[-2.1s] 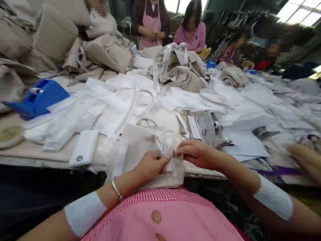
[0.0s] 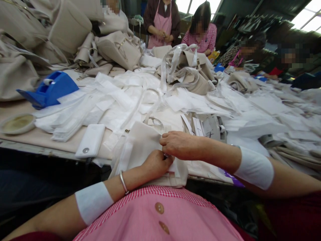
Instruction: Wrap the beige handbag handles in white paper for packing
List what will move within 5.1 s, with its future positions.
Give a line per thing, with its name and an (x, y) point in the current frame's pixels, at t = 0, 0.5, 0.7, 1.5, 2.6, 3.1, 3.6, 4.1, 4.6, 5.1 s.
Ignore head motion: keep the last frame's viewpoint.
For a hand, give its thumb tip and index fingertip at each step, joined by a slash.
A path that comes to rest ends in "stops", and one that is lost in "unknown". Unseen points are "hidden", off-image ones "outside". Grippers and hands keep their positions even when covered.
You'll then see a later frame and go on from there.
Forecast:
beige handbag: (150, 154) (151, 153) (152, 154) (156, 153) (155, 153) (156, 153) (154, 146) stops
white paper handle wrap: (171, 161) (168, 152) (171, 152) (175, 153) (175, 153) (175, 152) (177, 151) stops
left hand: (171, 157)/(169, 164) (173, 161)/(170, 168) (175, 162)/(170, 168) (176, 155)/(172, 169) (176, 155)/(172, 168) (178, 154)/(173, 164) (183, 153)/(173, 164) stops
right hand: (168, 153)/(170, 156) (171, 158)/(174, 157) (176, 159)/(175, 160) (176, 151)/(181, 159) (171, 151)/(174, 155) (173, 153)/(175, 159) (234, 136)/(232, 140) (242, 141)/(236, 140) (244, 148)/(247, 150) unknown

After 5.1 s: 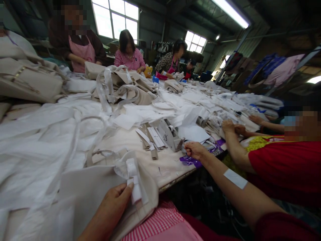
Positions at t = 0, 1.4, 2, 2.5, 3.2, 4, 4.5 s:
beige handbag: (103, 197) (106, 203) (108, 203) (109, 204) (106, 204) (100, 212) (104, 206)
white paper handle wrap: (133, 181) (119, 191) (123, 189) (124, 187) (118, 185) (99, 211) (105, 198)
left hand: (139, 183)/(134, 200) (132, 193)/(136, 198) (135, 187)/(136, 200) (134, 185)/(137, 195) (132, 193)/(135, 191) (115, 179)/(126, 184) (116, 178)/(125, 181)

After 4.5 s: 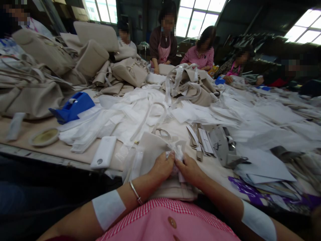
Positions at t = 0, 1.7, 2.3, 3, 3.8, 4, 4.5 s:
beige handbag: (160, 165) (166, 168) (166, 167) (169, 174) (171, 177) (170, 178) (171, 180)
white paper handle wrap: (179, 157) (185, 165) stops
long white paper strip: hidden hidden (137, 117) (178, 150) (184, 134) (187, 128) (195, 120)
left hand: (173, 151)/(175, 158) (133, 127)/(132, 127) (140, 120)/(140, 121) (174, 156)/(174, 166) (176, 146)/(176, 157) (176, 145)/(178, 154) (180, 144)/(180, 156)
right hand: (175, 158)/(176, 159) (182, 146)/(179, 141) (176, 146)/(173, 145) (206, 107)/(195, 107) (191, 111)/(186, 107) (183, 117)/(179, 113) (186, 115)/(184, 111)

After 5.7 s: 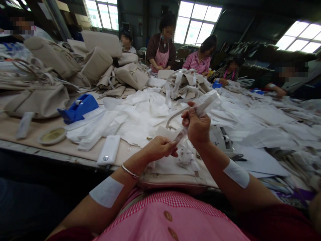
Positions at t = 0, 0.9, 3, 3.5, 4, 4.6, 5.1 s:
long white paper strip: (191, 120) (174, 115) (173, 125) (174, 125) (166, 118) (169, 121) (172, 121)
left hand: (179, 142)/(177, 154) (170, 132)/(169, 140) (158, 140)/(160, 141) (170, 134)/(171, 135) (168, 129)/(170, 127) (167, 131)/(164, 136) (168, 136)/(167, 141)
right hand: (189, 109)/(188, 105) (183, 123)/(186, 108) (170, 134)/(170, 142) (174, 115)/(170, 122) (171, 128)/(167, 140) (169, 135)/(168, 141) (171, 135)/(168, 139)

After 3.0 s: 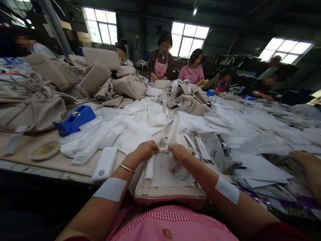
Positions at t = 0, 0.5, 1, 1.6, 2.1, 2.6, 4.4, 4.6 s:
beige handbag: (170, 177) (170, 178) (170, 180) (171, 181) (170, 182) (170, 181) (176, 164) (172, 167)
long white paper strip: (172, 135) (172, 136) (164, 129) (167, 132) (170, 131) (172, 130) (164, 130) (161, 135)
left hand: (157, 151)/(159, 152) (169, 145)/(170, 146) (166, 140)/(169, 138) (165, 143)/(162, 148) (167, 148)/(166, 153) (166, 150)/(168, 155) unknown
right hand: (168, 144)/(168, 152) (172, 126)/(168, 133) (169, 139)/(166, 152) (168, 146)/(166, 152) (170, 147)/(167, 150) (165, 145)/(169, 150) (169, 146)/(176, 151) (166, 148)/(172, 155)

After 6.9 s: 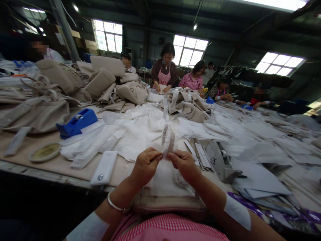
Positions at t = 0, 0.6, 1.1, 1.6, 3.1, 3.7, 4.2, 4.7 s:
long white paper strip: (169, 142) (167, 142) (167, 146) (164, 149) (165, 152) (164, 155) (163, 159) (162, 161)
left hand: (162, 156)/(165, 157) (165, 159)/(163, 164) (167, 159)/(168, 163) (163, 153)/(161, 161) (167, 154)/(164, 165) (167, 159)/(159, 166) (155, 164)/(148, 165) (153, 173)/(149, 173)
right hand: (169, 154)/(168, 160) (168, 156)/(168, 162) (168, 163)/(171, 167) (164, 164)/(163, 167) (162, 159)/(168, 165) (168, 151)/(171, 158) (163, 157)/(168, 161) unknown

